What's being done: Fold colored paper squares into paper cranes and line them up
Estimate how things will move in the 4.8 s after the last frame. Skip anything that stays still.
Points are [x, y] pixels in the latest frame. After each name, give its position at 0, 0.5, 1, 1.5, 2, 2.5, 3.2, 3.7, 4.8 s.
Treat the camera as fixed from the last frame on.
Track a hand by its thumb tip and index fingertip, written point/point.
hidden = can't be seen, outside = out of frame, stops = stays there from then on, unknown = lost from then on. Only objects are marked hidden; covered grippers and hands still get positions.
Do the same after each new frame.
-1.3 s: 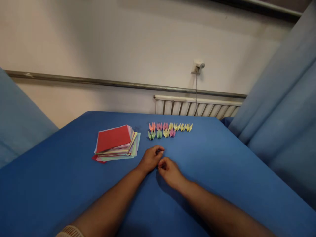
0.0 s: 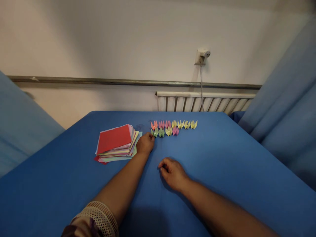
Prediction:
red paper square: [114, 138] [114, 138] [114, 138] [114, 138] [116, 137] [137, 147] [172, 164] [174, 159] [167, 157]
left hand: [153, 137]/[153, 138] [153, 138]/[153, 139] [155, 138]/[153, 139] [139, 145]/[138, 141] [118, 148]/[119, 147] unknown
right hand: [163, 169]/[159, 168] [163, 170]/[158, 169] [163, 169]/[158, 169] [163, 170]/[159, 170] [164, 171]/[159, 171] [163, 170]/[159, 169] [179, 156]/[179, 150] [182, 156]/[188, 141] [177, 159]/[180, 160]

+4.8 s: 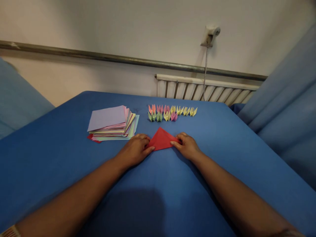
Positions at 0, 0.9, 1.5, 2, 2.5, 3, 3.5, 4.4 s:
left hand: [155, 148]/[152, 149] [157, 149]/[154, 135] [157, 142]/[156, 143] [157, 142]/[156, 143] [154, 142]/[154, 139] [150, 142]/[151, 135] [169, 178]/[165, 150] [163, 180]/[154, 149]
right hand: [171, 142]/[175, 144] [172, 148]/[173, 145] [170, 145]/[172, 145] [171, 143]/[173, 146] [173, 144]/[171, 137] [163, 158]/[158, 149] stops

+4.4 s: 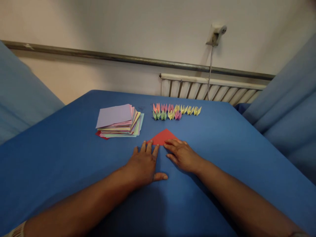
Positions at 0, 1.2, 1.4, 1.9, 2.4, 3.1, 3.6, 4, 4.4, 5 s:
left hand: [167, 175]/[158, 146] [171, 165]/[169, 144] [165, 166]/[163, 144] [169, 156]/[163, 134] [166, 154]/[159, 134] [169, 169]/[170, 144] [169, 169]/[170, 145] [165, 157]/[159, 134] [175, 175]/[174, 144] [169, 160]/[166, 136]
right hand: [167, 156]/[163, 146] [171, 151]/[167, 142] [169, 154]/[166, 143] [168, 155]/[163, 145] [168, 154]/[164, 145] [183, 148]/[183, 150] [163, 161]/[163, 141] stops

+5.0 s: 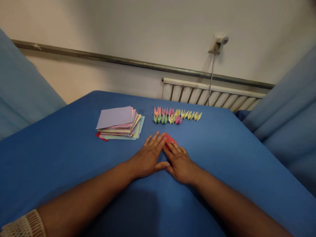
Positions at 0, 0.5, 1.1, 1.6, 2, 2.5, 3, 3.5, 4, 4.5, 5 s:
left hand: [169, 166]/[166, 140] [169, 175]/[169, 149] [169, 172]/[167, 146] [173, 166]/[172, 142] [165, 144]/[163, 132] [157, 167]/[150, 146] [163, 175]/[164, 151] [162, 168]/[165, 150] [160, 160]/[155, 139] [173, 152]/[169, 135] [162, 172]/[160, 149]
right hand: [162, 166]/[163, 147] [173, 164]/[175, 151] [164, 164]/[165, 145] [164, 163]/[162, 147] [164, 162]/[162, 147] [164, 163]/[162, 148] [170, 154]/[169, 148] [156, 151]/[159, 140] [167, 145]/[170, 134] stops

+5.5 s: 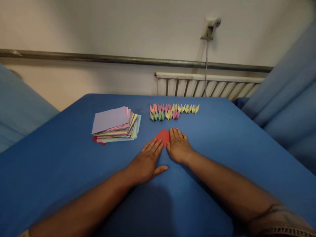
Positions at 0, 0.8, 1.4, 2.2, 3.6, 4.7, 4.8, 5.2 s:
red paper square: [164, 138] [165, 139] [164, 138] [164, 138] [165, 138] [170, 137] [171, 136] [173, 139]
left hand: [168, 169]/[165, 145] [162, 165]/[159, 147] [166, 171]/[167, 146] [160, 140]/[156, 129] [163, 145]/[159, 129] [163, 138]/[161, 135] [163, 139]/[160, 138] [163, 139]/[161, 138]
right hand: [168, 142]/[171, 130] [174, 153]/[169, 147] [169, 161]/[166, 144] [168, 163]/[166, 145] [178, 143]/[173, 135] [181, 136]/[179, 133] [182, 134]/[181, 132] [184, 132]/[182, 131]

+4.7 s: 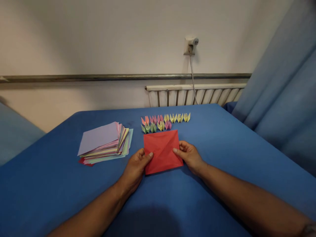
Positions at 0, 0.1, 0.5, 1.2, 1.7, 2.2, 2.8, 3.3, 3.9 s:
red paper square: [162, 151] [163, 150] [166, 153] [165, 153] [166, 159] [165, 152] [166, 154] stops
left hand: [155, 153]/[154, 150] [155, 154]/[152, 153] [155, 154]/[154, 153] [149, 155]/[149, 154] [154, 165]/[161, 157] [156, 159]/[150, 163] [158, 163]/[157, 163] [157, 161]/[157, 151] [156, 162]/[158, 156]
right hand: [174, 149]/[173, 145] [175, 147]/[175, 145] [176, 145]/[176, 144] [180, 149]/[179, 147] [178, 159]/[173, 156] [176, 153]/[180, 155] [175, 158]/[178, 152] stops

